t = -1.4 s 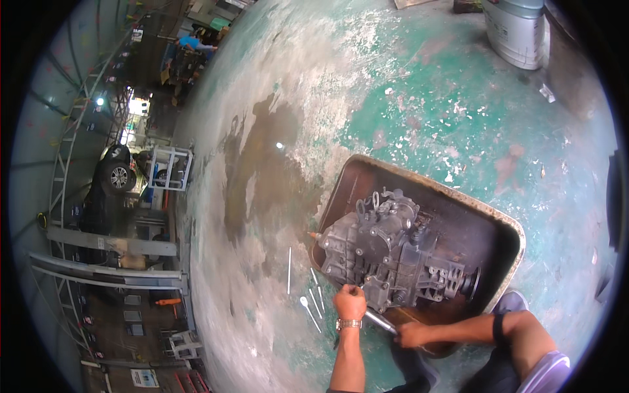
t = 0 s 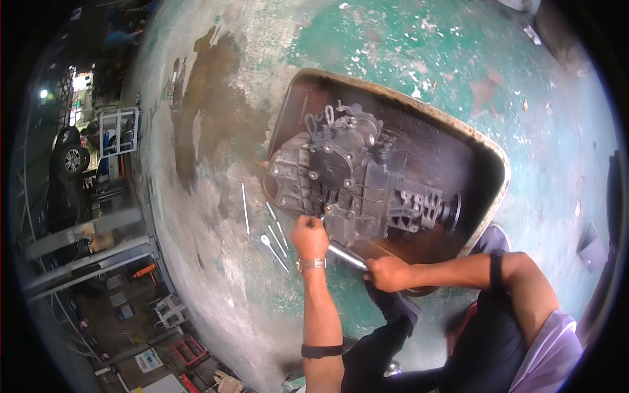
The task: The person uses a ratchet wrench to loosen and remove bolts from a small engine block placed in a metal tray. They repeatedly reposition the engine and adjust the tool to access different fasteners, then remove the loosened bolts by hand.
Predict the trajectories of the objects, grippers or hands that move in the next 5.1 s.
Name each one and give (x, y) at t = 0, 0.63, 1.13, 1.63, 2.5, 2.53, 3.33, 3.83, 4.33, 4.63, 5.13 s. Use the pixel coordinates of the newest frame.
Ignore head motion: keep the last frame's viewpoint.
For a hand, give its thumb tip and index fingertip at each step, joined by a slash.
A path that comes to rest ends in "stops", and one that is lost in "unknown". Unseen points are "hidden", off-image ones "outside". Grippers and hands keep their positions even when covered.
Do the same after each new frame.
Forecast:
large chrome ratchet wrench: (356, 262) (364, 260) (355, 235) (364, 244) (348, 226) (348, 228) (358, 237) (353, 227) (346, 265) (344, 226) (350, 243)
left hand: (315, 219)/(315, 221) (310, 217)/(313, 219) (303, 219)/(313, 218) (305, 216)/(312, 218) (301, 219)/(311, 219) (301, 219)/(311, 219) (303, 216)/(311, 219) (301, 216)/(309, 218) (311, 212)/(310, 218) (299, 215)/(312, 218) (302, 213)/(310, 216)
right hand: (366, 277)/(371, 270) (370, 273)/(375, 265) (371, 242)/(375, 235) (374, 255)/(375, 251) (371, 236)/(376, 224) (370, 237)/(375, 225) (373, 245)/(374, 235) (365, 231)/(371, 225) (349, 281)/(360, 284) (365, 230)/(368, 219) (355, 254)/(362, 248)

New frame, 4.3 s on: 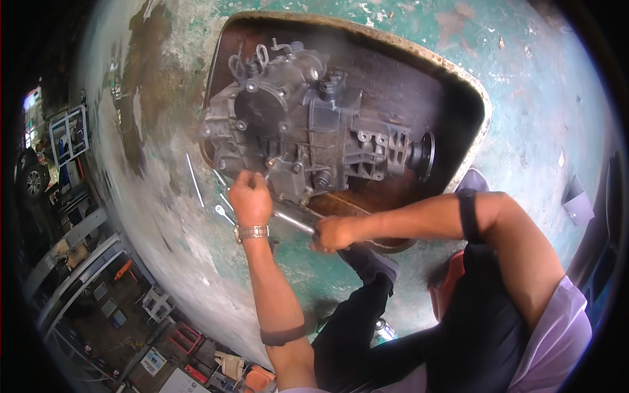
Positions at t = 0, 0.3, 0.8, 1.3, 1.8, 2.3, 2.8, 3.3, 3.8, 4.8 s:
large chrome ratchet wrench: (306, 228) (294, 183) (306, 201) (292, 209) (396, 185) (398, 179) (395, 181) stops
left hand: (255, 172)/(256, 178) (243, 178)/(259, 179) (246, 174)/(257, 177) (235, 182)/(256, 180) (270, 188)/(260, 182) (266, 184)/(261, 186) (265, 185)/(261, 189) (267, 184)/(260, 188) stops
right hand: (311, 246)/(325, 247) (318, 185)/(321, 171) (311, 215)/(320, 206) (312, 215)/(315, 207) (398, 205)/(393, 190) (401, 198)/(392, 179) (398, 200)/(404, 186) (399, 198)/(400, 185) stops

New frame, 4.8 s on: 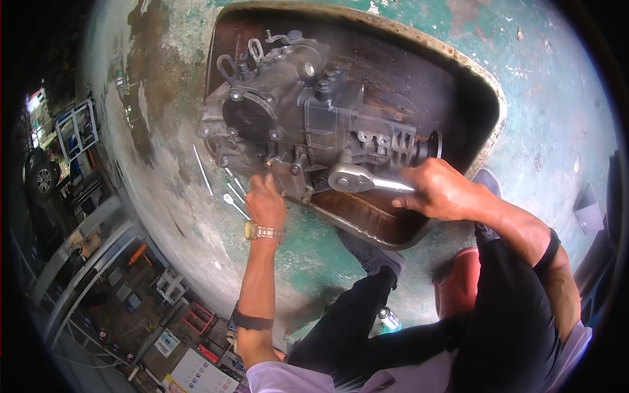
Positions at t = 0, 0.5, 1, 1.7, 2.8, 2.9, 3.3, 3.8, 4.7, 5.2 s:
short steel bolt: (267, 171) (266, 171) (266, 171) (265, 171) (266, 175) (266, 174) (263, 173) (259, 181) (306, 176) (326, 188)
left hand: (270, 175)/(264, 183) (260, 172)/(275, 184) (267, 173)/(264, 184) (261, 170)/(271, 183) (264, 176)/(272, 190) (263, 178)/(273, 192) (262, 174)/(264, 180) (258, 178)/(263, 182) (315, 184)/(314, 167) (337, 190)/(333, 178)
right hand: (406, 203)/(399, 184) (403, 203)/(406, 188) (402, 204)/(407, 188) (405, 207)/(408, 194) (400, 210)/(405, 194) (401, 210)/(405, 194) (401, 209)/(406, 194) stops

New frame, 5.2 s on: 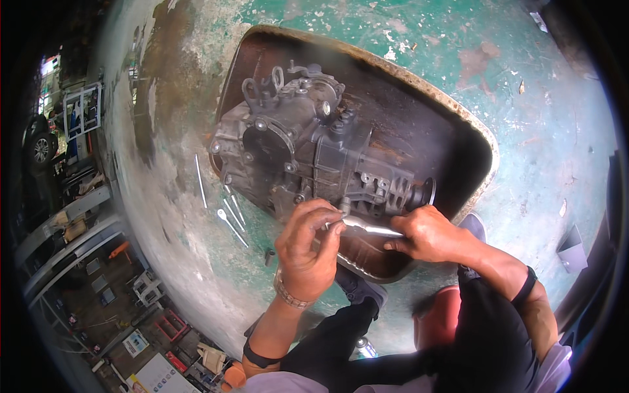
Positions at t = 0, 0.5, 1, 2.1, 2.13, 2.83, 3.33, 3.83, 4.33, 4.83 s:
short steel bolt: (333, 223) (340, 228) (293, 194) (252, 161) (252, 161) (252, 160) (252, 156) (253, 161) (260, 172) (254, 170)
left hand: (338, 224)/(337, 214) (338, 232)/(341, 226) (295, 205)/(284, 189) (255, 168)/(249, 159) (255, 167)/(250, 159) (253, 164)/(245, 157) (251, 157)/(247, 147) (254, 163)/(257, 157) (268, 169)/(268, 170) (260, 169)/(261, 168)

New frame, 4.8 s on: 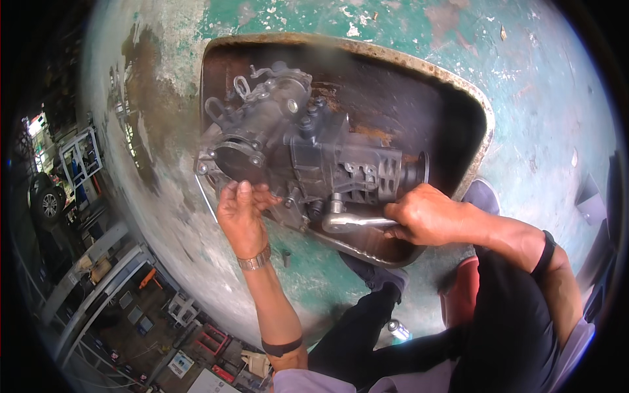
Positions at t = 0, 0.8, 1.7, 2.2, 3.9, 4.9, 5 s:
short steel bolt: (239, 184) (239, 183) (240, 185) (242, 186) (269, 167) (255, 180) (254, 180)
left hand: (243, 182)/(246, 180) (242, 185)/(242, 175) (245, 185)/(248, 193) (244, 190)/(241, 185) (306, 207)/(291, 202) (259, 186)/(248, 178) (258, 186)/(248, 178)

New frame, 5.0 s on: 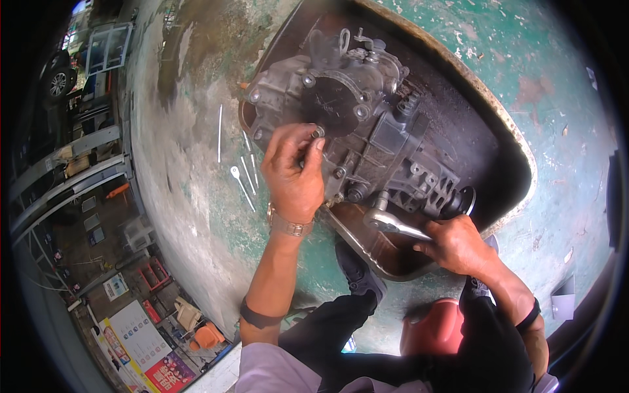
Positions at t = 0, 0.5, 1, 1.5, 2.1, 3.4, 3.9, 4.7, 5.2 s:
large chrome ratchet wrench: (416, 234) (416, 234) (415, 233) (412, 234) (407, 234) hidden (535, 366) (574, 278) (573, 282)
left hand: (317, 141)/(313, 127) (322, 141)/(313, 125) (339, 147)/(302, 112) (348, 137)/(296, 90) (332, 127)/(289, 86) (205, 361)/(184, 344) (221, 269)/(208, 257) (221, 264)/(212, 251) (221, 260)/(213, 250)

